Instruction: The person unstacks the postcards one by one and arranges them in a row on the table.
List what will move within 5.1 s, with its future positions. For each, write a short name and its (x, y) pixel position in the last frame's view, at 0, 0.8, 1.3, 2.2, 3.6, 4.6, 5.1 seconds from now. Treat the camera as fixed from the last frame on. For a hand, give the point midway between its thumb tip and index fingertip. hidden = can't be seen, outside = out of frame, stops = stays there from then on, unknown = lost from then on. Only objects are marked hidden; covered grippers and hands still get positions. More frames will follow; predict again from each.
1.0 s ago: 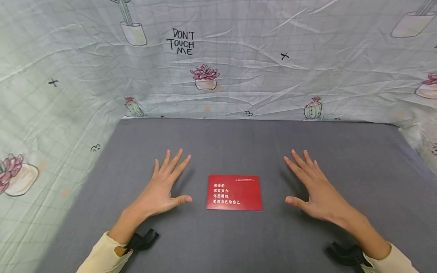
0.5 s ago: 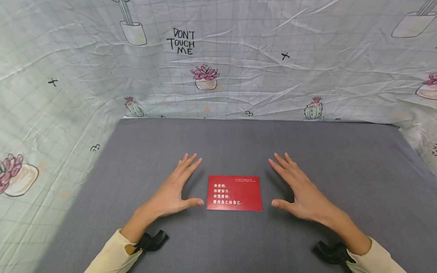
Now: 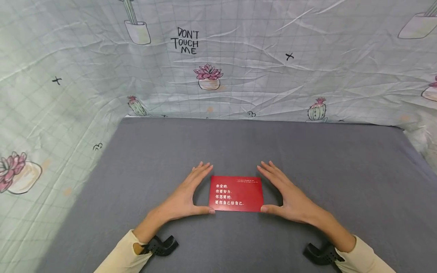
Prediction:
red postcard: (236, 193) (237, 194) (237, 194) (237, 193) (213, 163) (192, 146) (184, 147)
left hand: (212, 189) (214, 192) (214, 193) (215, 193) (190, 165) (172, 148) (165, 148)
right hand: (259, 189) (255, 194) (255, 196) (254, 199) (233, 168) (210, 150) (199, 150)

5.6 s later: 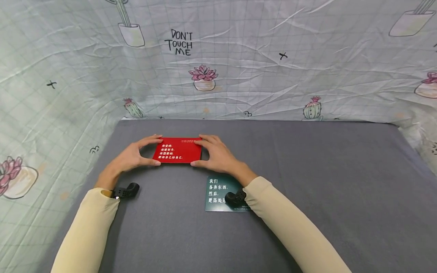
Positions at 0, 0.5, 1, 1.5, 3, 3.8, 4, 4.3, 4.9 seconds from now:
left hand: (160, 152) (160, 154) (160, 155) (161, 155) (160, 153) (182, 157) (193, 168) (204, 182) (211, 192)

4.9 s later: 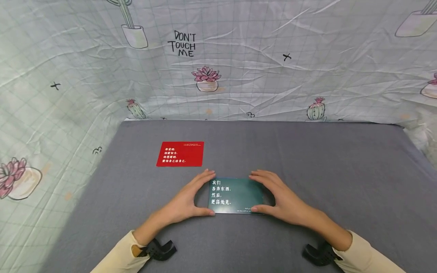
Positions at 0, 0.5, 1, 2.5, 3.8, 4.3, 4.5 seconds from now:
teal postcard with four lines of text: (236, 196) (236, 196) (235, 195) (236, 193) (230, 161) (229, 152) (228, 151)
right hand: (249, 194) (251, 196) (250, 198) (253, 198) (247, 166) (244, 156) (243, 154)

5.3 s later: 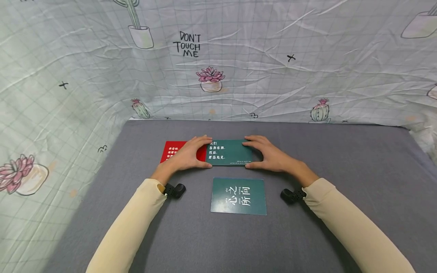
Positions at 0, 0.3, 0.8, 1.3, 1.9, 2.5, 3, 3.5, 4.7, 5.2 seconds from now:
left hand: (210, 153) (210, 153) (210, 154) (210, 154) (210, 154) (210, 154) (207, 151) (209, 165) (218, 197) unknown

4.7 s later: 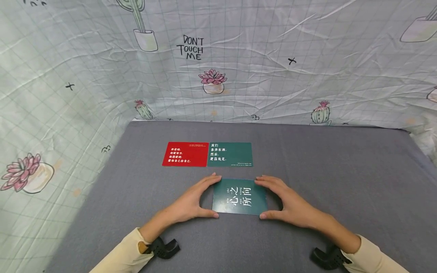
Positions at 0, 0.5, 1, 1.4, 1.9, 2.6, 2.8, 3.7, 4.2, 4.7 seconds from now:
teal postcard with four large characters: (240, 196) (239, 197) (240, 197) (240, 196) (240, 196) (240, 195) (242, 189) (264, 164) (273, 154) (277, 152)
right hand: (257, 199) (256, 200) (256, 200) (256, 200) (256, 201) (256, 200) (260, 195) (282, 170) (290, 161) (293, 157)

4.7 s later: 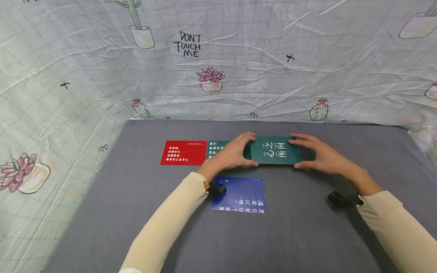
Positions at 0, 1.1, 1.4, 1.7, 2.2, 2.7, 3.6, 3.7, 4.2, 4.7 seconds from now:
left hand: (256, 152) (257, 153) (257, 154) (257, 154) (257, 154) (257, 154) (257, 151) (256, 148) (233, 142) (223, 166)
right hand: (291, 155) (289, 156) (289, 157) (289, 156) (289, 156) (289, 156) (290, 155) (291, 153) (288, 155) (279, 168)

